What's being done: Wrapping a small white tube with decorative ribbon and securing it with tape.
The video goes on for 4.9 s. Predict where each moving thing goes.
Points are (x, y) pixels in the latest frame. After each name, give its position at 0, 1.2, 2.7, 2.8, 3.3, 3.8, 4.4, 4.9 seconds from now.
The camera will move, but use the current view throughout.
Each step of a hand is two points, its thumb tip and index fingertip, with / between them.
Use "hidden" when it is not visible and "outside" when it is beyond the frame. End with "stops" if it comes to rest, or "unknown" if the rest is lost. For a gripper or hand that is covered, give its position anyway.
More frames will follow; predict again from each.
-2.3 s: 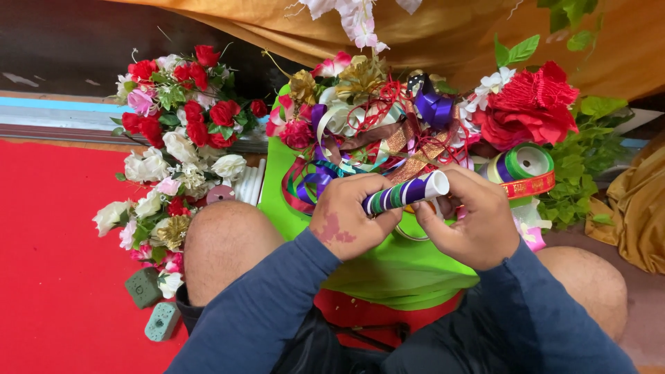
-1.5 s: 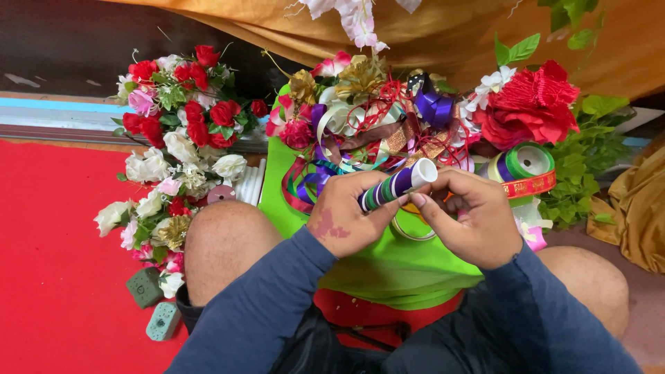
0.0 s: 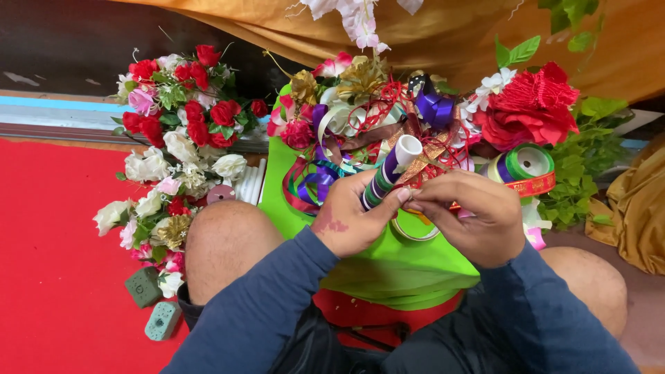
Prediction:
white tube wrapped in purple and green ribbon: (389, 173) (385, 174) (349, 159) (349, 159) (345, 159) (319, 151) (331, 157) (353, 156)
dark red satin ribbon: hidden hidden (399, 182) (399, 182) (392, 181) (377, 166) (385, 177) (417, 169)
left hand: (405, 188)/(405, 193) (405, 191)/(406, 193) (401, 175)/(402, 156) (403, 176)/(400, 154) (392, 171)/(384, 152) (374, 158)/(365, 137) (383, 168)/(377, 146) (402, 173)/(394, 143)
right hand: (409, 199)/(413, 199) (415, 195)/(418, 199) (424, 212)/(420, 218) (418, 213)/(412, 214) (405, 252)/(414, 252) (401, 284)/(400, 279) (400, 234)/(401, 229) (435, 146)/(441, 139)

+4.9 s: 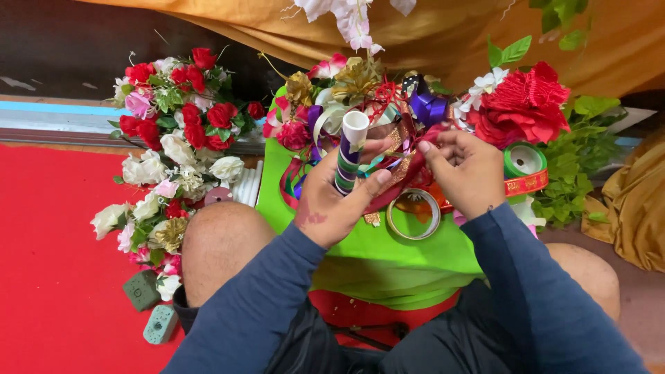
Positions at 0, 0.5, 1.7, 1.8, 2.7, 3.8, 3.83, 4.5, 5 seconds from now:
white tube wrapped in purple and green ribbon: (348, 156) (342, 153) (367, 181) (376, 184) (378, 188) (386, 204) (386, 205) (397, 206) (394, 193)
roll of yellow tape: (414, 214) (412, 213) (418, 175) (413, 180) (387, 159) (383, 167) (383, 167) (386, 174) (391, 172)
dark red satin ribbon: (412, 168) (398, 178) hidden hidden hidden (414, 153) stops
left hand: (396, 172)/(388, 143) (385, 170)/(378, 146) (397, 201)/(401, 179) (386, 201)/(396, 190) (395, 188)/(397, 183) (389, 197)/(404, 186) (389, 197)/(404, 187) (391, 204)/(404, 190) (397, 202)/(401, 196)
right hand: (430, 146)/(436, 138) (427, 205)/(430, 194) (438, 179)/(450, 145) (437, 182)/(439, 142) (411, 185)/(414, 172) (417, 186)/(416, 190) (417, 186)/(415, 190) (427, 181)/(415, 187) (413, 196)/(419, 198)

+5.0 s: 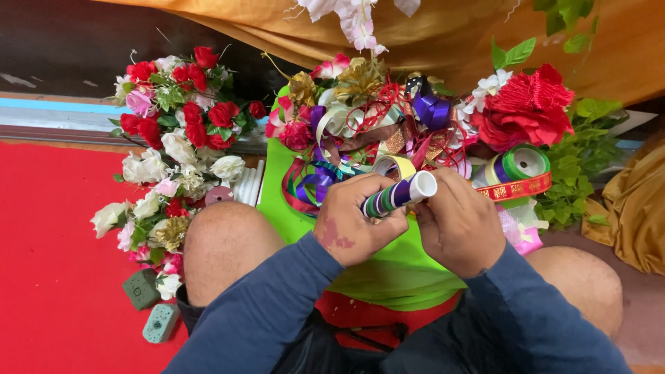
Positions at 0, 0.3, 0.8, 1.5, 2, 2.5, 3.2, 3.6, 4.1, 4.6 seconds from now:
white tube wrapped in purple and green ribbon: (397, 195) (389, 189) (358, 176) (366, 181) (372, 184) (371, 199) (376, 203) (382, 206) (375, 191) (386, 200)
roll of yellow tape: (395, 175) (401, 171) (385, 154) (385, 157) (394, 160) (385, 168) (389, 169) (387, 169) (393, 169) (383, 171)
left hand: (400, 204)/(403, 198) (395, 199)/(400, 195) (382, 179)/(380, 182) (391, 183)/(389, 168) (397, 195)/(389, 199) (400, 194)/(389, 212) (401, 197)/(397, 196) (401, 197)/(400, 197) (398, 196)/(389, 200) (404, 198)/(396, 198)
right hand: (416, 199)/(422, 200) (417, 199)/(419, 201) (421, 203)/(438, 201) (428, 202)/(421, 209) (419, 192)/(422, 182) (415, 188)/(412, 197) (414, 189)/(416, 194) (419, 185)/(420, 189) (418, 195)/(415, 197) (418, 190)/(418, 192)

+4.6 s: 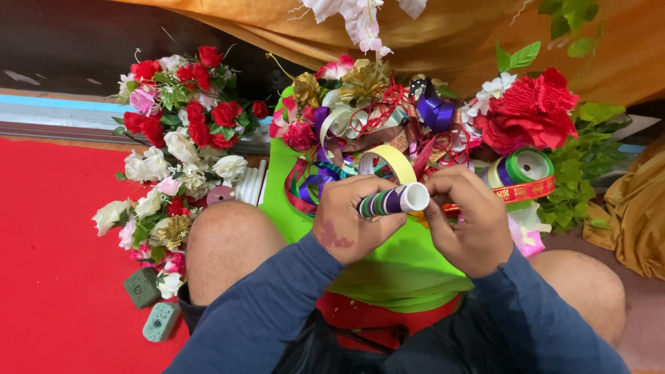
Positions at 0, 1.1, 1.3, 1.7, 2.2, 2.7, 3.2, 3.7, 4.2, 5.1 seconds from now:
white tube wrapped in purple and green ribbon: (391, 202) (377, 181) (377, 184) (396, 199) (406, 199) (399, 198) (402, 196) (394, 215) (349, 165) (371, 165)
roll of yellow tape: (388, 172) (398, 175) (402, 175) (399, 167) (404, 169) (400, 170) (410, 174) (418, 201) (403, 235) (405, 233)
left hand: (408, 200)/(401, 200) (397, 196)/(391, 201) (403, 188)/(395, 200) (402, 199)/(416, 182) (413, 207)/(411, 194) (401, 204)/(405, 192) (404, 205)/(406, 197) (392, 231)/(398, 219) (379, 171)/(383, 155) (399, 181)/(392, 166)
right hand: (423, 192)/(422, 194) (410, 196)/(410, 198) (413, 199)/(418, 188) (427, 188)/(428, 192) (433, 190)/(430, 191) (421, 193)/(426, 188) (430, 192)/(427, 192) (441, 219)/(443, 166) (417, 265)/(404, 251) (435, 156)/(466, 150)

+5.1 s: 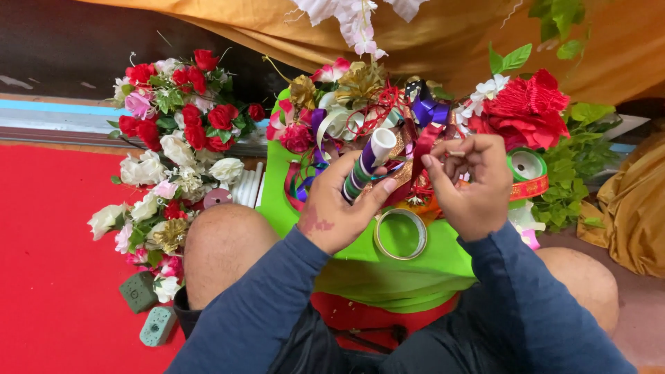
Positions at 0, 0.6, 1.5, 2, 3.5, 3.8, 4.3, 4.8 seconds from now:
white tube wrapped in purple and green ribbon: (366, 166) (354, 173) (397, 201) (397, 204) (385, 191) (385, 173) (399, 168) (394, 181)
dark red satin ribbon: (420, 156) (398, 191) hidden hidden (421, 188) (420, 192) (430, 194) (428, 195)
left hand: (393, 181)/(387, 166) (385, 175)/(382, 167) (388, 207)/(402, 194) (391, 211)/(404, 195) (402, 194)/(408, 187) (408, 204)/(403, 178) (381, 182)/(402, 170) (403, 201)/(386, 177)
right hand: (429, 156)/(458, 150) (397, 200)/(415, 180) (413, 190)/(412, 191) (414, 193)/(407, 193) (404, 197)/(413, 175) (424, 186)/(428, 183) (437, 193)/(437, 171) (440, 194)/(443, 186)

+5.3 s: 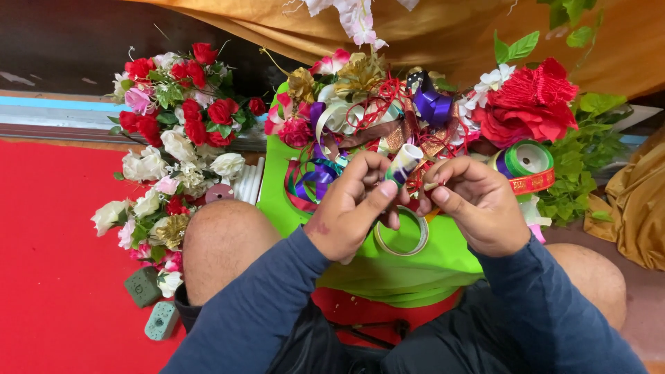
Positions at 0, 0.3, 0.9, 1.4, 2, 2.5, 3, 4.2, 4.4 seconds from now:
white tube wrapped in purple and green ribbon: (396, 175) (398, 177) (402, 180) (402, 180) (404, 179) (403, 181) (399, 182) (395, 179) (385, 194)
dark red satin ribbon: (420, 194) (417, 200) (416, 200) (411, 198) (410, 198) (414, 198) (410, 195) (405, 189) (403, 187)
left hand: (389, 185)/(398, 174) (394, 188)/(404, 176) (404, 185)/(413, 176) (393, 183)/(412, 180) (393, 182)/(406, 182) (399, 181)/(404, 181) (396, 179)/(404, 191) (388, 171)/(408, 184) (382, 167)/(396, 177)
right hand: (435, 194)/(439, 185) (429, 196)/(434, 186) (419, 186)/(422, 181) (419, 184)/(424, 184) (417, 184)/(423, 185) (417, 185)/(422, 190) (410, 189)/(416, 196) (406, 194)/(412, 202) (409, 198)/(412, 196)

